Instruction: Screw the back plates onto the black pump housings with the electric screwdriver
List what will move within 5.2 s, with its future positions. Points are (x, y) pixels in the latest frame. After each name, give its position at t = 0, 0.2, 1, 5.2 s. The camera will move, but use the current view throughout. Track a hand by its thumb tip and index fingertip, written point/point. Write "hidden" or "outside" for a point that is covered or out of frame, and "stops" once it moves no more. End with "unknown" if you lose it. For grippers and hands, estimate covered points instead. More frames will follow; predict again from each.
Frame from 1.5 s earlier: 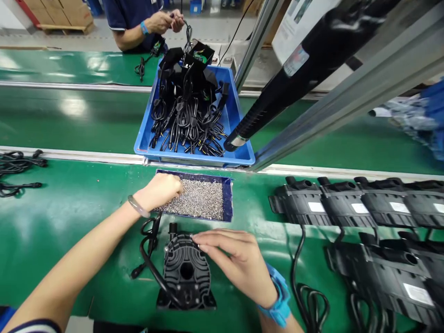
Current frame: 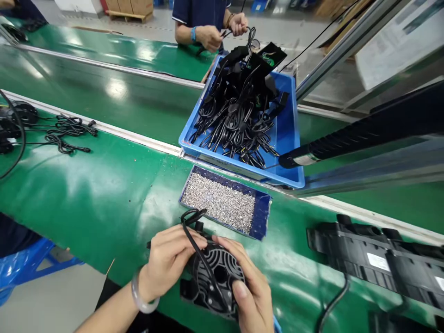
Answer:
black pump housing with cord: (216, 276) (216, 276) (210, 249) (213, 258)
left hand: (197, 245)/(211, 250) (194, 251)/(215, 247) (208, 274)/(209, 242) (234, 295)/(222, 234)
right hand: (234, 281)/(219, 243) (235, 282)/(218, 242) (400, 142)/outside unknown

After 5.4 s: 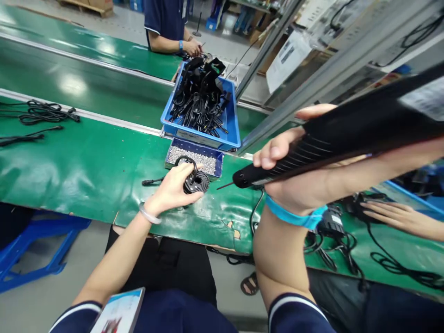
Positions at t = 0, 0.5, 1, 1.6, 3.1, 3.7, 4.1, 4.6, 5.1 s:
black pump housing with cord: (196, 182) (217, 184) (213, 177) (217, 183) (172, 281) (210, 279) (267, 247) (275, 213) (287, 204)
black electric screwdriver: (340, 134) (334, 118) (332, 120) (300, 146) (254, 106) stops
left hand: (202, 192)/(205, 168) (201, 200)/(205, 171) (205, 203)/(206, 175) (201, 200)/(204, 170) (159, 217)/(169, 189) (178, 236)/(177, 207) (206, 263)/(208, 232) (195, 237)/(207, 220) (195, 256)/(218, 249)

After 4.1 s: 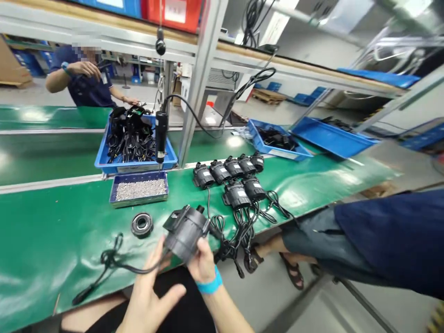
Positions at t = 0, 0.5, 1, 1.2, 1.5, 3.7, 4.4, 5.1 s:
black pump housing with cord: (186, 232) (200, 203) (207, 193) (213, 189) stops
black pump housing with cord: hidden hidden hidden hidden hidden (33, 213) (138, 215) (140, 213)
left hand: (177, 286)/(171, 252) (173, 268)/(176, 241) (182, 291)/(199, 265) (199, 297)/(208, 280) (203, 278)/(205, 275) (49, 217)/(42, 199) (145, 234)/(142, 207) (138, 212)/(139, 213)
right hand: (199, 236)/(186, 225) (191, 205)/(199, 193) (205, 193)/(211, 181) (178, 185)/(179, 174) (177, 183)/(179, 176) unknown

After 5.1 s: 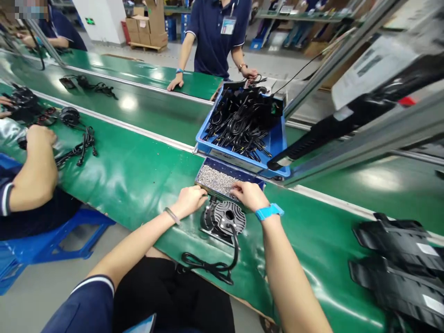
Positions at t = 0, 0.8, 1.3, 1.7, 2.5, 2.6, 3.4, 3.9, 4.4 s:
left hand: (205, 198)/(205, 198) (190, 194)/(193, 194) (199, 214)/(199, 212) (206, 220)/(210, 224) (208, 185)/(210, 184) (208, 185)/(210, 186) (208, 195)/(209, 192) (215, 210)/(220, 210) (211, 261)/(216, 206)
right hand: (232, 193)/(230, 192) (248, 226)/(244, 222) (236, 236)/(228, 233) (258, 239)/(235, 223) (240, 186)/(234, 187) (241, 192)/(236, 193) (245, 229)/(236, 215) (253, 240)/(257, 208) (250, 237)/(257, 208)

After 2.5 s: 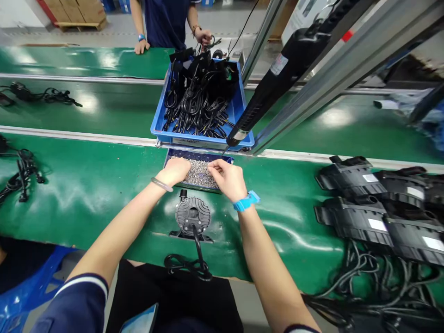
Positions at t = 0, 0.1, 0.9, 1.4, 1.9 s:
left hand: (183, 175)/(185, 174) (182, 176)/(184, 176) (176, 192)/(176, 188) (186, 206)/(189, 205) (185, 265)/(180, 205)
right hand: (210, 169)/(205, 171) (210, 177)/(206, 178) (217, 215)/(204, 206) (227, 223)/(222, 192) (223, 222)/(223, 191)

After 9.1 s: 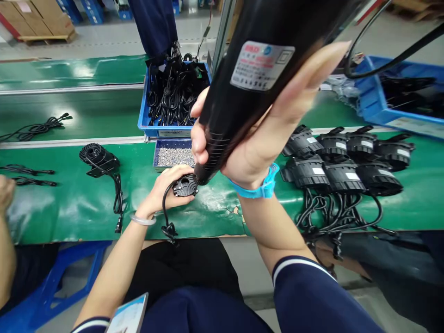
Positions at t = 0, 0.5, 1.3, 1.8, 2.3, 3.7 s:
black pump housing with cord: (185, 186) (186, 188) (180, 199) (198, 209) (214, 218) hidden
black electric screwdriver: (250, 83) (234, 84) (218, 85) stops
left hand: (194, 195)/(196, 173) (196, 198)/(195, 174) (172, 191)/(163, 163) (184, 182)/(194, 176) (206, 236)/(200, 186) (105, 174)/(80, 159)

